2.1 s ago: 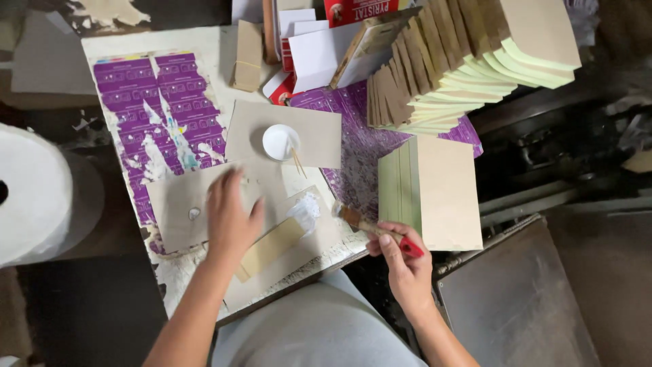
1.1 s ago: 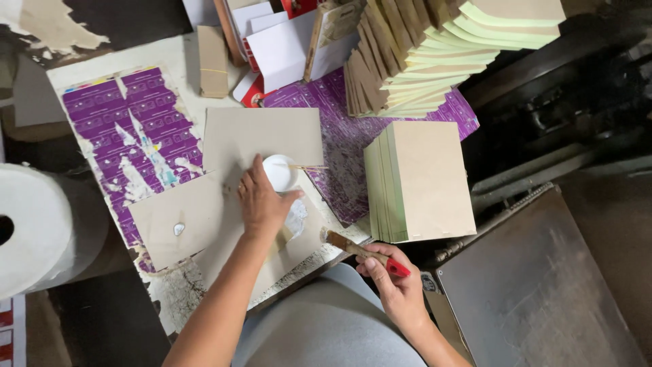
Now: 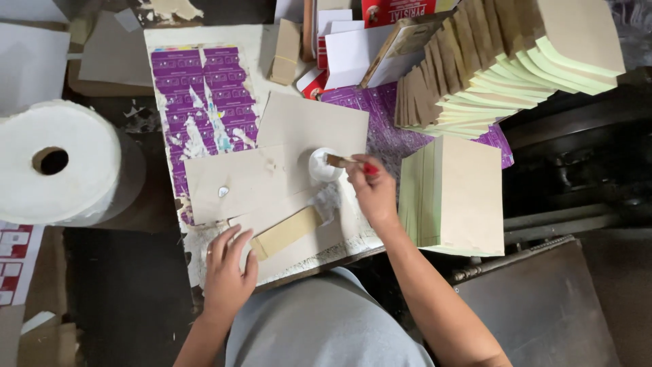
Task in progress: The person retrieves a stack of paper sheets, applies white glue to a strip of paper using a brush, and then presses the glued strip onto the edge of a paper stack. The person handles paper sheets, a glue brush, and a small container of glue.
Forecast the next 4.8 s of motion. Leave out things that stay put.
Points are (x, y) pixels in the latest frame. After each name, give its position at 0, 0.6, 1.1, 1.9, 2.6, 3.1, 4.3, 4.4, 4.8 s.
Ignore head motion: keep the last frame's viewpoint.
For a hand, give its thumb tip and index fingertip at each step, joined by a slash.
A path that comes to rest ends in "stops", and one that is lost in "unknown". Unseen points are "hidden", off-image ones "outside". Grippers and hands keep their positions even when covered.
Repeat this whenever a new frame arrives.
red-tipped wooden glue brush: (351, 165) (359, 172) (325, 232) (319, 218) (331, 211) (342, 218) (339, 216) (342, 220) (342, 208)
left hand: (254, 251)/(249, 229) (255, 262)/(249, 238) (256, 265)/(258, 244) (255, 254)/(257, 239) (256, 249)/(259, 233) stops
right hand: (352, 168)/(350, 160) (387, 173)/(370, 181) (328, 235)/(329, 227) (317, 229)/(318, 222) (337, 213)/(339, 206) (338, 229)/(340, 223) (340, 228)/(340, 219) (344, 227)/(344, 218) (341, 215)/(343, 208)

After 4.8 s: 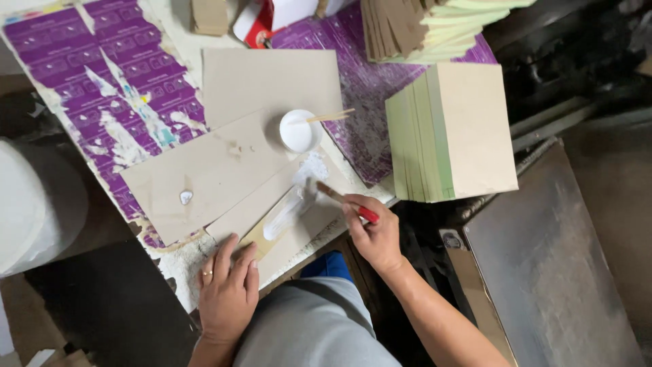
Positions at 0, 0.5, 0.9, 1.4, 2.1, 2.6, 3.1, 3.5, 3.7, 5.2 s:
red-tipped wooden glue brush: (343, 201) (342, 202) (297, 248) (288, 253) (299, 243) (285, 259) (295, 258) (299, 268) (306, 257) (293, 260)
left hand: (254, 263)/(253, 244) (254, 263)/(250, 246) (258, 264)/(232, 238) (260, 259)/(221, 235) (259, 261)/(220, 235) (259, 260)/(221, 234) (252, 261)/(220, 235) (252, 258)/(222, 232) (252, 259)/(222, 232) (255, 263)/(227, 234)
right hand: (344, 210)/(344, 200) (346, 212)/(346, 201) (302, 252)/(301, 241) (295, 255)/(293, 245) (295, 254)/(295, 243) (293, 260)/(293, 249) (305, 265)/(302, 259) (312, 271)/(310, 264) (316, 268)/(314, 262) (305, 264)/(300, 257)

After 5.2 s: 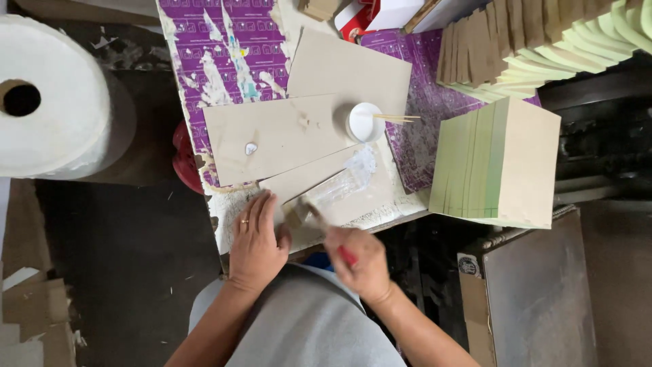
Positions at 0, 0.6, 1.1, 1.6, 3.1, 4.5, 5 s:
red-tipped wooden glue brush: (328, 234) (326, 229) (353, 216) (370, 214) (345, 233) (393, 163) (399, 164)
left hand: (284, 232)/(271, 195) (285, 228)/(271, 194) (284, 225)/(271, 194) (282, 224)/(270, 193) (285, 229)/(276, 189) (296, 227)/(279, 190) (297, 226)/(279, 190)
right hand: (337, 242)/(335, 234) (329, 234)/(331, 227) (353, 230)/(354, 221) (363, 230)/(368, 222) (352, 242)/(348, 228) (401, 135)/(405, 157) (364, 191)/(372, 182)

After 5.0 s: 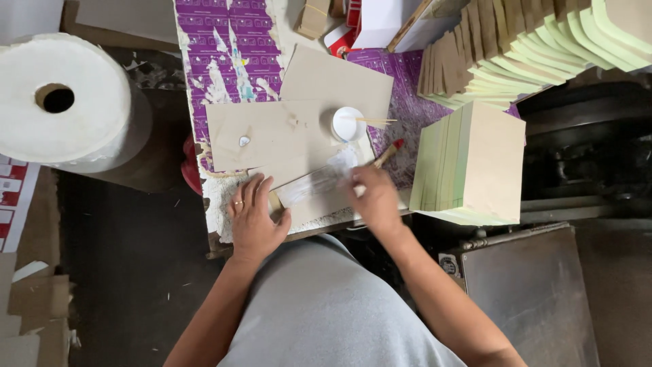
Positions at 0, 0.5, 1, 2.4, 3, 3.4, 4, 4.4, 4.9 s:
brown paper strip: (306, 188) (295, 188) (296, 189) (298, 186) (303, 180) (305, 177) (309, 177) (313, 184) (328, 177)
left hand: (286, 212)/(268, 178) (286, 204)/(266, 177) (286, 203)/(269, 179) (291, 199)/(284, 184) (286, 198)/(284, 192) (292, 195)/(289, 193) (286, 193)/(287, 171) (297, 185)/(304, 179) (308, 182)/(312, 160)
right hand: (346, 180)/(353, 172) (303, 205)/(295, 184) (306, 196)/(306, 191) (301, 199)/(300, 184) (301, 206)/(301, 194) (301, 207)/(303, 193) (305, 201)/(309, 192) (310, 197)/(316, 179) (324, 184)/(327, 174)

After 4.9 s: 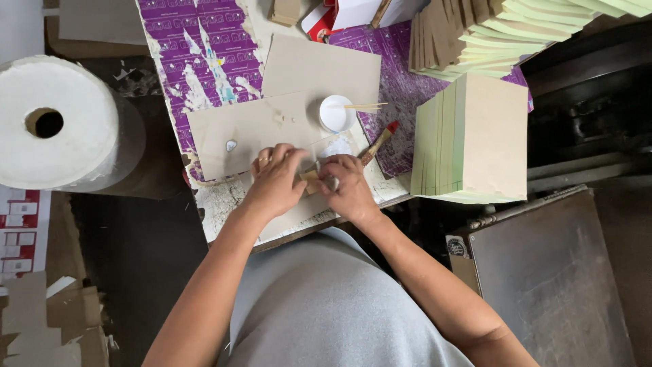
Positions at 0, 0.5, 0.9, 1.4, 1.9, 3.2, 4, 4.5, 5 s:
brown paper strip: (323, 178) (350, 176) (358, 178) (363, 180) (369, 179) (522, 237) (509, 206) (514, 198) (518, 197)
left hand: (302, 186)/(304, 164) (309, 208)/(304, 182) (314, 210)/(305, 183) (317, 210)/(304, 180) (317, 209)/(305, 179) (473, 241)/(479, 229) (497, 208)/(492, 206) (497, 197)/(495, 203) (497, 193)/(496, 206)
right hand: (318, 187)/(320, 176) (367, 180)/(373, 179) (377, 186)/(383, 191) (384, 191)/(388, 197) (385, 190)/(392, 194) (585, 253)/(595, 244) (543, 215)/(543, 212) (551, 204)/(549, 202) (557, 200)/(553, 199)

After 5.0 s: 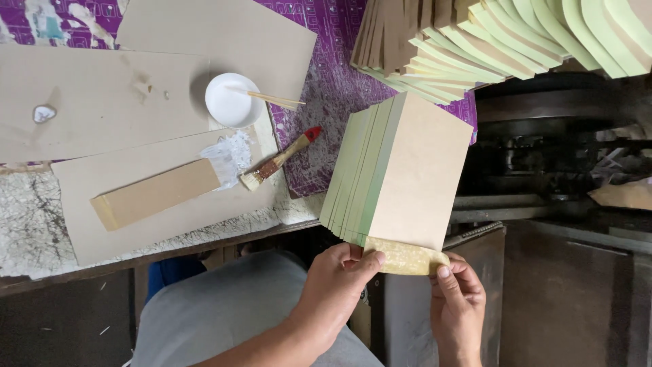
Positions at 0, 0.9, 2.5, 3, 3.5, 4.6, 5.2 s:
brown paper strip: (405, 258) (409, 263) (427, 249) (430, 250) (325, 240) (429, 246) (414, 244)
right hand: (445, 269)/(442, 266) (446, 272)/(442, 270) (442, 259)/(435, 266) (444, 258)/(437, 269) (442, 259)/(436, 274) (420, 274)/(450, 247) (400, 271)/(424, 239)

